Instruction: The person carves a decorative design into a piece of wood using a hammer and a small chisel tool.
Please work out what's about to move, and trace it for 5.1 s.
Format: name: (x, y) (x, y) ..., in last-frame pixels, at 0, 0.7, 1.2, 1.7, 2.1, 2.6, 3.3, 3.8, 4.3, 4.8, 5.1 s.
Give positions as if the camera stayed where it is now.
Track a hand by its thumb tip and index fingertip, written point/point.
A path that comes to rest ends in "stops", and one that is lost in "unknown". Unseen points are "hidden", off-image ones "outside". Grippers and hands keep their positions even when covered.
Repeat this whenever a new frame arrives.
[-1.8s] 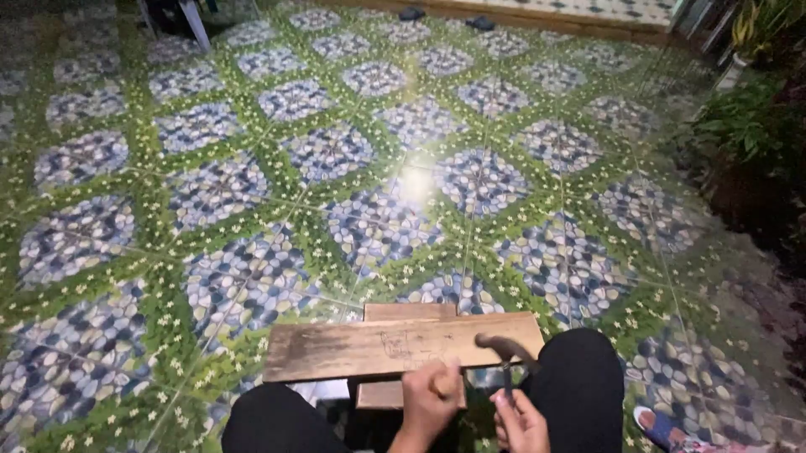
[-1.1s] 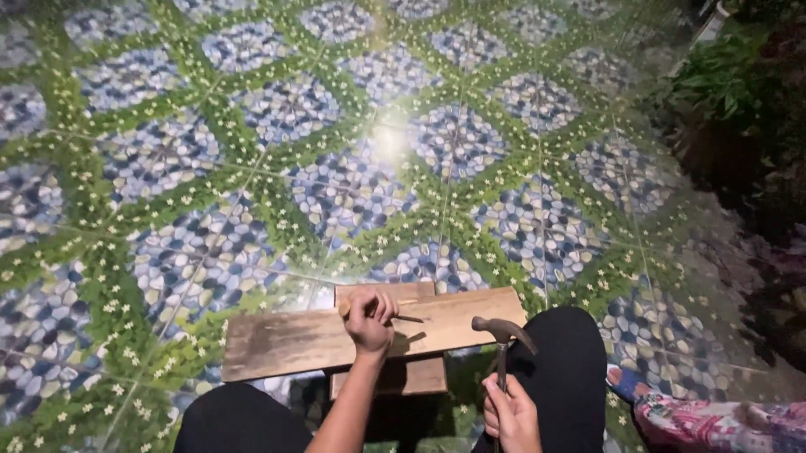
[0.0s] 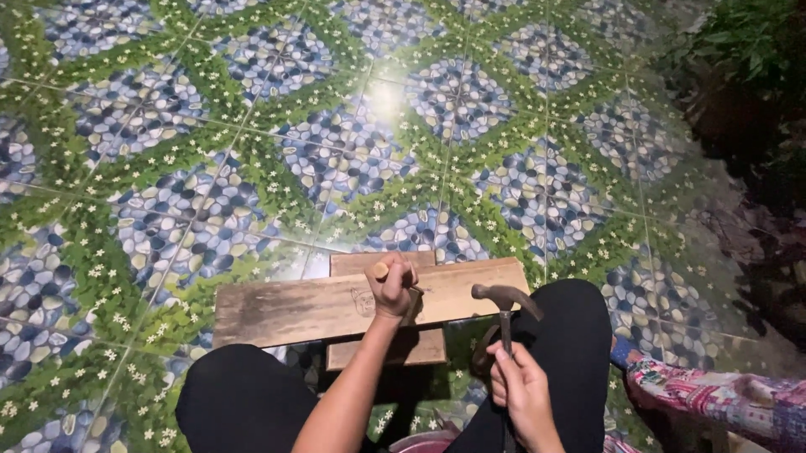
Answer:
claw hammer with black handle: (506, 332) (457, 295) (466, 293) (468, 294) (495, 308) (504, 304) (500, 299) (456, 281) (454, 285) (495, 305) (505, 317)
small chisel with wooden handle: (394, 278) (412, 277) (413, 272) (414, 275) (399, 269) (402, 273) (405, 273) stops
left hand: (402, 264)/(405, 280) (429, 271)/(420, 283) (436, 252)/(444, 275) (424, 280)/(430, 284) (413, 252)/(411, 275) (417, 255)/(419, 279) (422, 255)/(416, 279) (418, 258)/(417, 278) (435, 261)/(437, 276) (419, 243)/(418, 268) (422, 247)/(421, 269)
right hand: (501, 356)/(489, 353) (472, 316)/(463, 318) (484, 314)/(473, 312) (484, 316)/(476, 311) (507, 331)/(489, 333) (514, 324)/(495, 328) (510, 320)/(491, 323) (467, 301)/(457, 299) (469, 305)/(460, 297) (504, 324)/(485, 332) (515, 336)/(495, 342)

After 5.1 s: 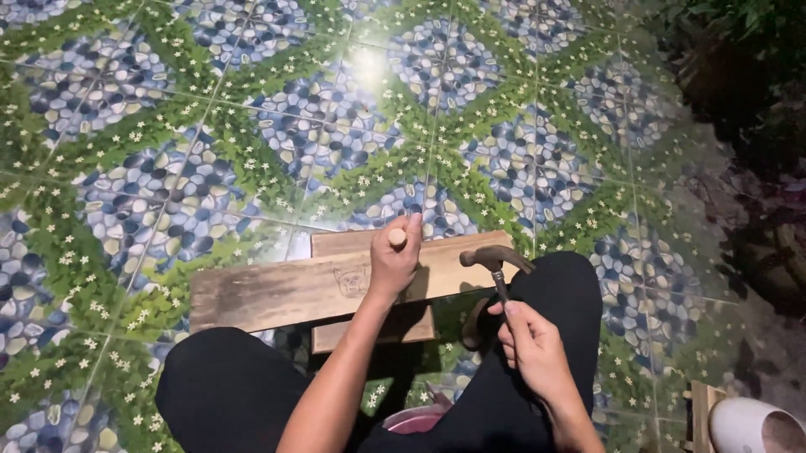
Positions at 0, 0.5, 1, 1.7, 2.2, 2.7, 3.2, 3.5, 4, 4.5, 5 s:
claw hammer with black handle: (502, 291) (503, 289) (486, 264) (471, 261) (505, 278) (502, 270) (487, 245) (444, 245) (464, 249) (491, 266) (484, 267)
left hand: (417, 222)/(416, 244) (413, 220)/(409, 244) (419, 221)/(417, 244) (432, 239)/(432, 236) (413, 218)/(406, 250) (413, 215)/(405, 247) (422, 211)/(410, 250) (418, 223)/(408, 249) (420, 225)/(410, 243) (410, 210)/(399, 247) (402, 208)/(394, 246)
right hand: (513, 309)/(492, 315) (514, 307)/(493, 313) (495, 287)/(473, 282) (480, 285)/(464, 286) (514, 300)/(494, 305) (510, 293)/(489, 296) (498, 259)/(474, 271) (456, 262)/(451, 278) (478, 271)/(458, 283) (502, 284)/(483, 297) (497, 286)/(478, 298)

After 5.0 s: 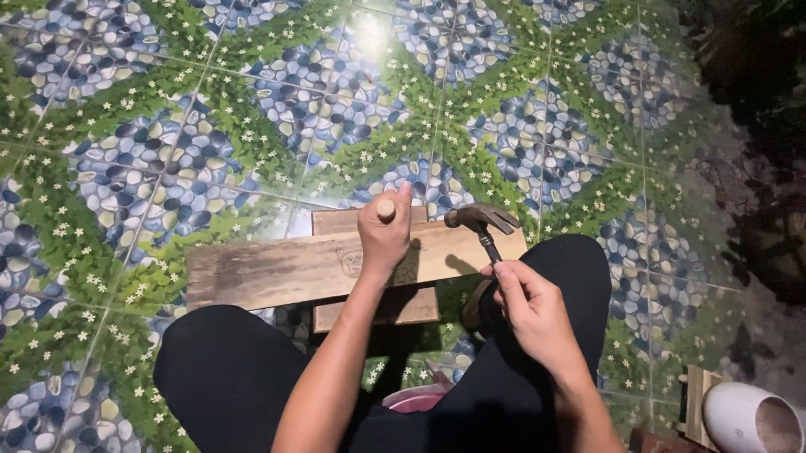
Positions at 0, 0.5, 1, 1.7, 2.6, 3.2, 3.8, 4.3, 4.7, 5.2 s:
claw hammer with black handle: (491, 250) (488, 246) (492, 244) (492, 243) (460, 230) (454, 238) (480, 272) (488, 269) stops
small chisel with wooden handle: (389, 215) (396, 218) (394, 218) (385, 216) (398, 219) (399, 218) (375, 218) (348, 222) (358, 221) (364, 222)
left hand: (408, 186)/(398, 226) (417, 188)/(405, 229) (412, 187)/(402, 230) (402, 185)/(397, 226) (418, 198)/(419, 223) (415, 212)/(423, 217) (390, 186)/(391, 225) (345, 180)/(359, 222) (367, 184)/(378, 223) (375, 187)/(380, 225)
right hand: (504, 270)/(483, 282) (501, 264)/(479, 274) (503, 260)/(481, 270) (503, 262)/(483, 271) (472, 248)/(457, 262) (471, 257)/(454, 257) (490, 288)/(471, 299) (498, 284)/(477, 294) stops

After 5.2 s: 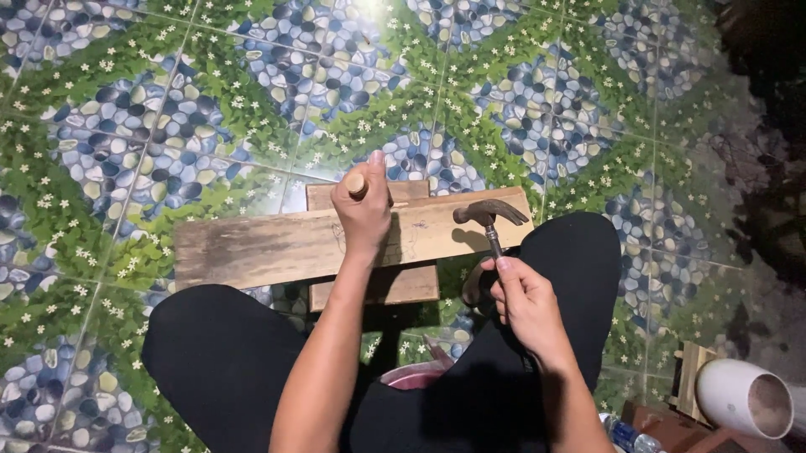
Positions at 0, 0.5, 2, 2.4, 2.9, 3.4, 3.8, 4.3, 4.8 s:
claw hammer with black handle: (495, 247) (493, 221) (488, 254) (488, 255) (490, 243) (426, 222) (457, 206) (520, 247) (549, 368)
small chisel with wooden handle: (364, 194) (374, 192) (363, 199) (360, 198) (374, 193) (387, 197) (396, 199) (400, 202) (364, 275)
left hand: (376, 155)/(382, 197) (393, 156)/(386, 203) (372, 160)/(376, 207) (371, 158)/(375, 200) (389, 157)/(388, 200) (421, 185)/(414, 192) (417, 195)/(410, 206) (415, 176)/(412, 210) (351, 242)/(369, 278)
right hand: (505, 260)/(482, 269) (506, 240)/(482, 246) (495, 256)/(471, 265) (494, 257)/(470, 267) (498, 256)/(473, 264) (440, 239)/(432, 255) (474, 230)/(460, 247) (538, 268)/(512, 286) (565, 386)/(545, 398)

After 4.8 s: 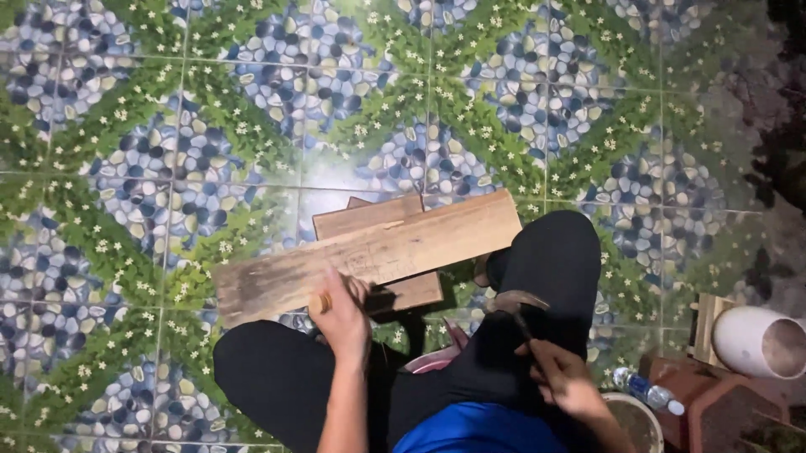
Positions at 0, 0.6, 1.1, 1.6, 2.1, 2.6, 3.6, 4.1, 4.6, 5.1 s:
claw hammer with black handle: (525, 332) (524, 341) (525, 341) (520, 341) (521, 348) (519, 350) (517, 353) (514, 349) (485, 314) (458, 259)
small chisel with wooden handle: (343, 297) (345, 405) (326, 410) (334, 334) (336, 300) (352, 292) (362, 283) (393, 283) (383, 263) (396, 244)
left hand: (329, 270)/(347, 299) (329, 379)/(340, 409) (310, 382)/(319, 414) (321, 319)/(326, 331) (311, 280)/(324, 297) (317, 276)/(338, 283) (343, 266)/(357, 275) (403, 263)/(402, 269) (404, 241)/(395, 253) (412, 225)/(402, 236)
right hand: (537, 348)/(522, 357) (538, 355)/(519, 365) (538, 354)/(519, 366) (534, 353)/(515, 365) (533, 359)/(514, 370) (531, 362)/(512, 373) (531, 364)/(510, 375) (528, 362)/(508, 374) (498, 335)/(486, 346) (469, 274)/(455, 286)

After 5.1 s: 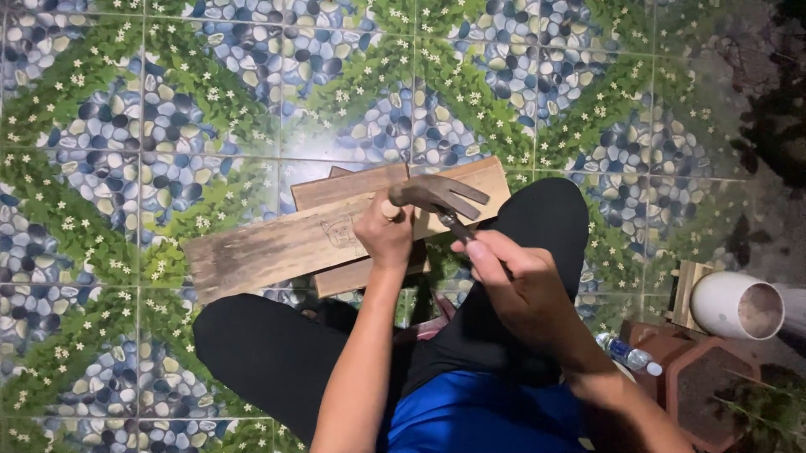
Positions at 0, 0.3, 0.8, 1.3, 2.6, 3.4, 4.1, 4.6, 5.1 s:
claw hammer with black handle: (462, 232) (427, 228) (445, 228) (449, 244) (508, 255) (504, 259) (461, 261) (431, 250) (507, 242)
small chisel with wooden handle: (393, 210) (390, 214) (402, 211) (404, 212) (356, 222) (363, 224) (380, 211) (389, 208) (364, 227)
left hand: (410, 189)/(399, 202) (413, 182)/(405, 209) (420, 187)/(418, 201) (415, 172)/(416, 197) (350, 187)/(374, 222) (361, 188)/(383, 229) (389, 181)/(391, 220) (395, 175)/(403, 217) (378, 199)/(384, 239)
right hand: (475, 248)/(460, 261) (440, 242)/(431, 243) (457, 243)/(449, 236) (458, 258)/(455, 247) (516, 270)/(497, 273) (513, 275)/(495, 276) (468, 276)/(456, 278) (437, 263)/(434, 254) (517, 262)/(495, 261)

